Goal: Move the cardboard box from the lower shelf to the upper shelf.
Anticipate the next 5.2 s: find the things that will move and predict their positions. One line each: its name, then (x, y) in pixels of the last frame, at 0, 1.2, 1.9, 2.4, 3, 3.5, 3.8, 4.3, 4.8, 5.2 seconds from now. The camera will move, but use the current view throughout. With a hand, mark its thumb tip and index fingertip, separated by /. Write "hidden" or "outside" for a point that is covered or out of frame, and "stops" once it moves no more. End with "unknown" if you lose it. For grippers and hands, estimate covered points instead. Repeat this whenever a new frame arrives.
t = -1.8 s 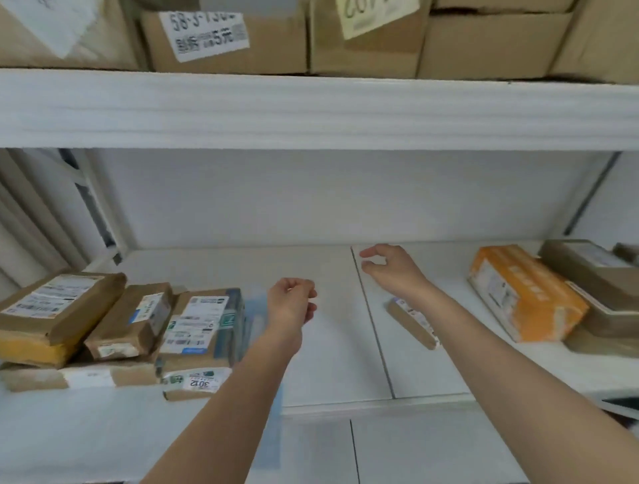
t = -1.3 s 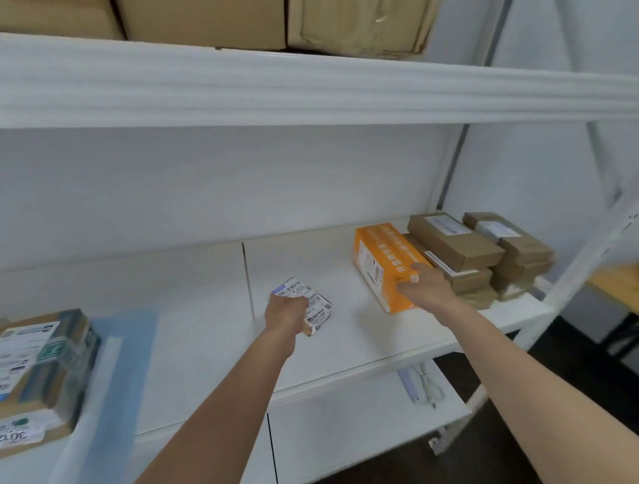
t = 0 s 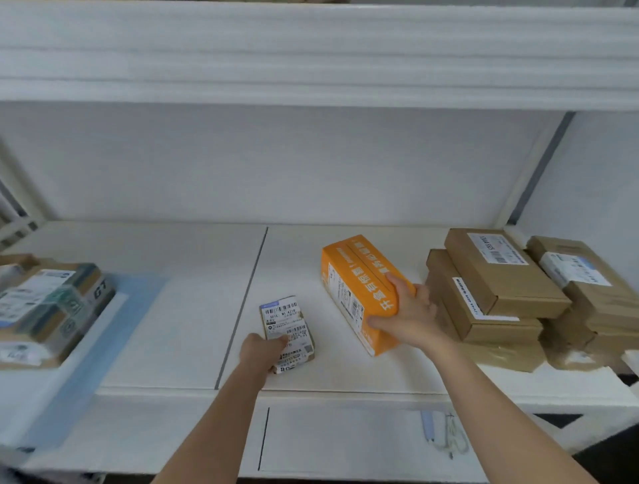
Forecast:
small cardboard box with 2008 label: (288, 332) (220, 332) (208, 367) outside hidden hidden hidden hidden outside outside
orange box: (365, 292) (367, 324) (391, 363) hidden hidden outside outside outside stops
left hand: (286, 339)/(277, 346) (212, 367)/(226, 367) (179, 409)/(204, 407) outside unknown
right hand: (367, 318)/(389, 272) (420, 360)/(351, 370) (488, 423)/(376, 424) unknown

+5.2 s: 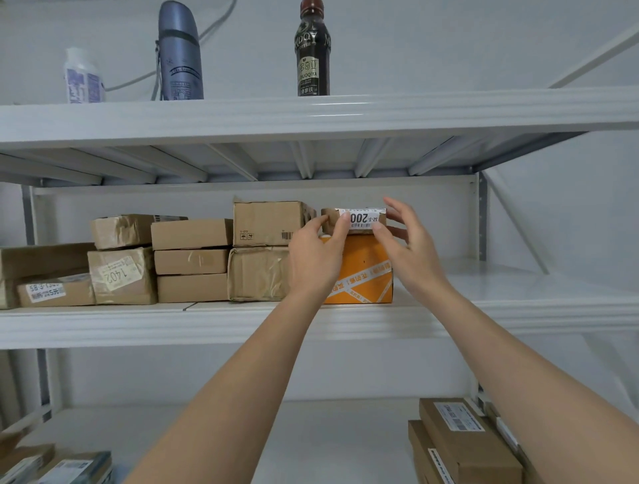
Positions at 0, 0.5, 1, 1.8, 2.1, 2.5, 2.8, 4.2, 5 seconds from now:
brown power adapter box with white label: (467, 437) (467, 437) (467, 437) (467, 437) (467, 437) (467, 437) (467, 440) (353, 456) (312, 460)
brown power adapter box with white label: (427, 459) (427, 459) (427, 459) (427, 459) (427, 459) (427, 459) (427, 459) (456, 464) (430, 423)
left hand: (350, 207)/(331, 214) (330, 220)/(330, 235) (336, 250)/(323, 227) (339, 371)/(359, 382) (369, 433)/(391, 444) (399, 462)/(402, 456) (433, 458)/(427, 459) (346, 458)/(344, 468) outside
right hand: (376, 221)/(383, 196) (373, 245)/(376, 218) (375, 247)/(373, 216) (442, 357)/(436, 333) (492, 423)/(479, 400) (490, 440)/(486, 424) (486, 447)/(483, 425) outside/(472, 451) (443, 439)/(423, 452)

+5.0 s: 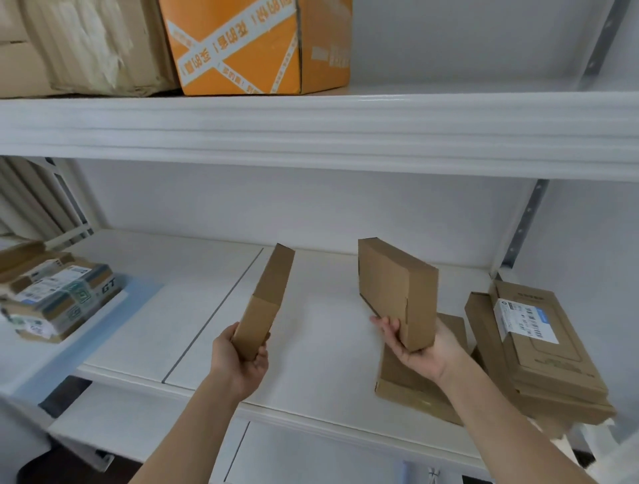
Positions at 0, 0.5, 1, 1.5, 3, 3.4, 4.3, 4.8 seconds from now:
brown power adapter box with white label: (264, 301) (235, 306) (30, 331) outside outside outside outside outside
brown power adapter box with white label: (397, 291) (365, 312) (247, 360) outside (401, 50) stops
left hand: (246, 331)/(267, 330) (208, 351)/(243, 356) (18, 429)/(57, 387) outside outside outside (308, 35)/(318, 13) (282, 149)/(316, 131)
right hand: (410, 309)/(379, 317) (383, 327)/(345, 354) outside/(253, 373) (390, 203)/(469, 120) outside outside outside (536, 67)/(521, 36)

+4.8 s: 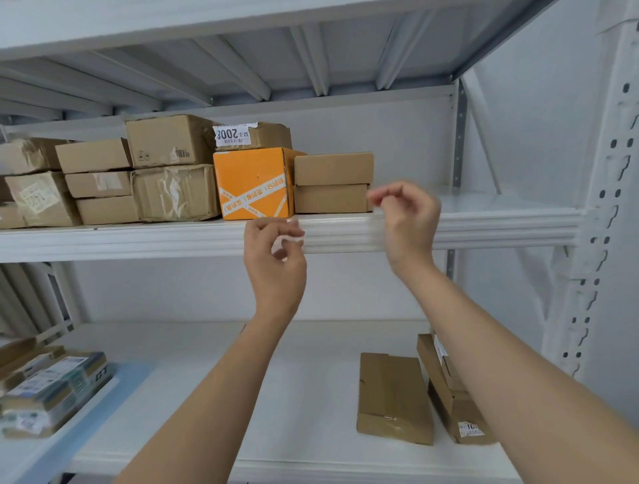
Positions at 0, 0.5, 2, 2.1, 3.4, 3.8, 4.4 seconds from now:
slim cardboard box with blue and white label: (451, 365) (451, 365) (378, 329) (378, 335) (273, 356) (113, 403) (97, 250)
brown power adapter box with white label: (447, 391) (447, 391) (447, 391) (447, 355) (319, 355) (211, 397) (245, 176)
left hand: (284, 245)/(301, 238) (316, 324)/(335, 323) (384, 329)/(389, 334) (377, 343)/(380, 341) (276, 388)/(275, 374) (127, 451)/(136, 413) (120, 328)/(118, 280)
right hand: (384, 210)/(372, 204) (406, 303)/(392, 304) (392, 320)/(384, 331) (401, 338)/(413, 334) (328, 391)/(324, 367) (237, 458)/(241, 386) (302, 234)/(334, 188)

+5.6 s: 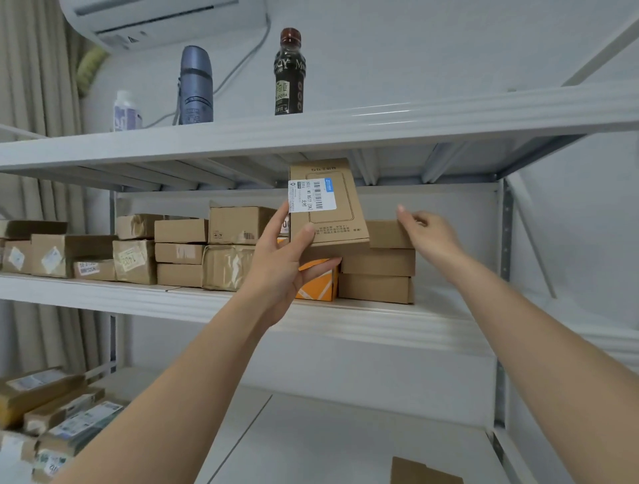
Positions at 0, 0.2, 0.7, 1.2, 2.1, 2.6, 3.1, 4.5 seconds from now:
slim cardboard box with blue and white label: (327, 206) (351, 206) (365, 208) stops
wide flat taped cardboard box: (423, 474) (423, 474) (423, 474) (423, 474) (423, 474) (423, 474) (423, 474) outside
small cardboard box with shipping label and 10 sticker: outside outside outside outside outside outside (438, 441) (329, 474)
left hand: (314, 227)/(301, 201) (339, 216)/(330, 197) (354, 211)/(335, 199) (344, 234)/(337, 210) (385, 422)/(387, 427) outside (413, 452)/(414, 480) outside
right hand: (402, 204)/(398, 222) (426, 208)/(416, 206) (419, 216)/(417, 188) (414, 228)/(404, 208) (476, 422)/(464, 410) outside (462, 439)/(450, 448) outside

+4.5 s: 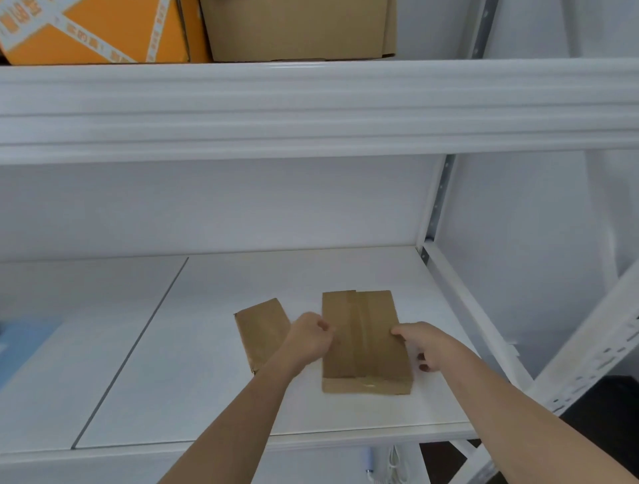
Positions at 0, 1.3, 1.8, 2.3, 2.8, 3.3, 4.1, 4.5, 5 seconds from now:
wide flat taped cardboard box: (364, 340) (345, 317) (317, 340) (229, 413) hidden hidden hidden outside outside
small cardboard box with shipping label and 10 sticker: (265, 334) (281, 319) (263, 353) (111, 469) hidden hidden hidden hidden hidden
left hand: (328, 329)/(329, 340) (244, 318)/(271, 309) (217, 338)/(238, 348) (95, 469)/(92, 423) unknown
right hand: (392, 331)/(400, 336) (367, 316)/(369, 309) (335, 345)/(340, 312) (297, 424)/(300, 343) outside/(238, 332) unknown

